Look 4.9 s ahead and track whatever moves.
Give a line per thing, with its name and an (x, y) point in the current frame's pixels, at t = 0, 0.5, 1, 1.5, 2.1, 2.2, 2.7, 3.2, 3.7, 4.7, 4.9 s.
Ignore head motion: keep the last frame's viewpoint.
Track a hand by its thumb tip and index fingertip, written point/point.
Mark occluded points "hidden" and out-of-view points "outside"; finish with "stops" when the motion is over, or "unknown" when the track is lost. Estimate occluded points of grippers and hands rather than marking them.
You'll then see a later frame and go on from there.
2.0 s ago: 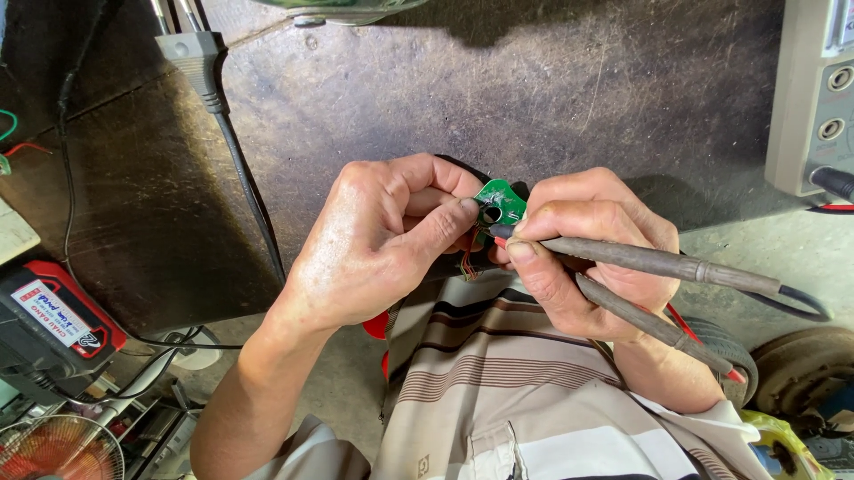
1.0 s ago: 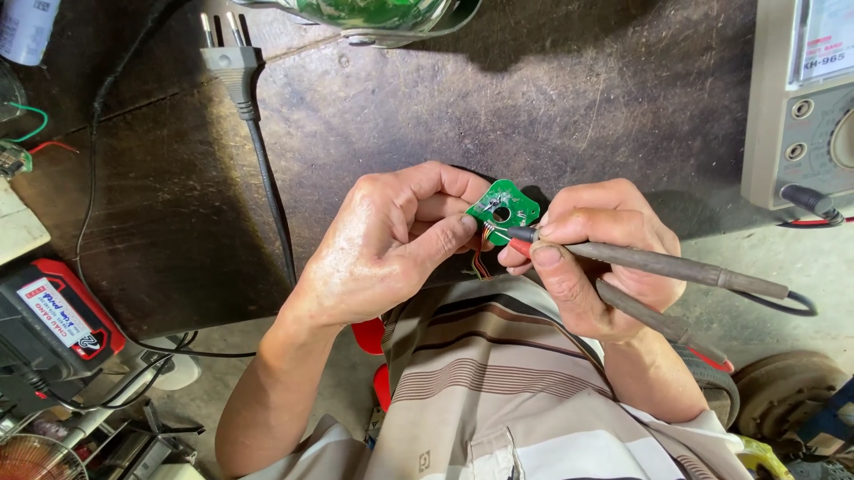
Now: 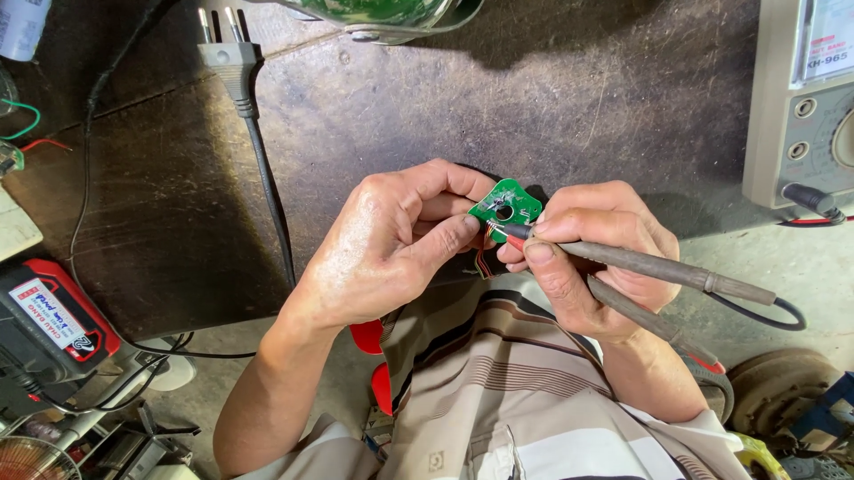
pair of red and black multimeter probes: (632, 263) (632, 262) (631, 268) (629, 274) (648, 284) (641, 284) (633, 277) stops
right hand: (536, 240)/(551, 231) (535, 239)/(547, 229) (533, 242)/(545, 232) (532, 246)/(546, 236) (569, 260)/(588, 265) (558, 258)/(597, 286) (542, 246)/(556, 240) (540, 245)/(552, 235) stops

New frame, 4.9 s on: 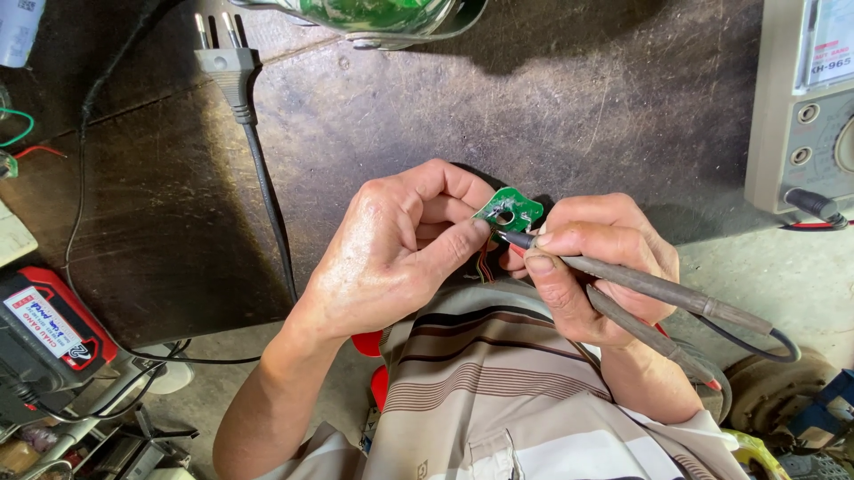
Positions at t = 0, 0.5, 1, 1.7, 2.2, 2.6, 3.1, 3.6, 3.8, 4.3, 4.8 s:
small green circuit board with wires: (510, 213) (505, 212) (508, 220) (511, 222) (510, 222) (501, 247) (496, 254) (474, 238) (465, 229) (469, 208) (460, 195)
pair of red and black multimeter probes: (634, 280) (625, 284) (631, 292) (633, 298) (632, 297) (657, 327) (651, 324) (658, 317) (654, 312) (681, 301) (736, 351)
left hand: (484, 221)/(498, 215) (479, 227)/(479, 227) (488, 238)/(477, 234) (491, 232)/(489, 241) (494, 238)/(486, 239) (475, 256)/(473, 259) (480, 260)/(470, 262) (470, 239)/(473, 242) (465, 235)/(464, 229) (468, 219)/(466, 205) (431, 202)/(431, 208)
right hand: (538, 252)/(551, 241) (532, 256)/(544, 247) (543, 265)/(555, 254) (539, 264)/(551, 252) (541, 265)/(553, 252) (579, 300)/(594, 292) (583, 301)/(593, 288) (588, 304)/(599, 285) (583, 292)/(597, 281) (595, 287)/(628, 298) (644, 317)/(671, 315)

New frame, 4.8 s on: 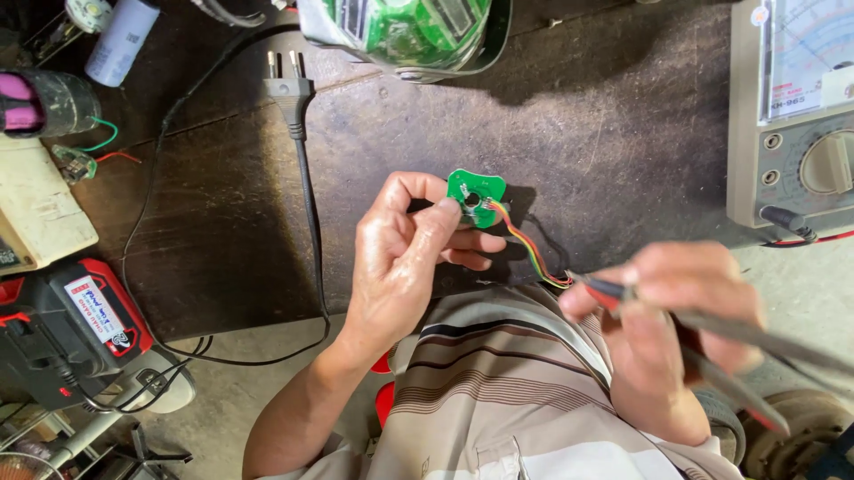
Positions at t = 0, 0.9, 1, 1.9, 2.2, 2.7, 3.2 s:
small green circuit board with wires: (475, 197) (484, 210) (484, 209) (483, 208) (487, 212) (496, 214) (496, 214)
pair of red and black multimeter probes: (707, 327) (624, 268) (629, 270) (630, 262) (760, 214) (735, 297) (670, 317)
left hand: (451, 203)/(450, 209) (466, 224)/(462, 231) (466, 222)/(464, 224) (461, 221)/(463, 222) (465, 219)/(467, 228) (499, 301)/(496, 259) (586, 347)/(605, 316)
right hand: (630, 300)/(653, 300) (549, 237)/(563, 228) (555, 237)/(567, 227) (559, 227)/(573, 226) (634, 169)/(664, 179) (640, 271)/(658, 268) (633, 330)/(634, 271)

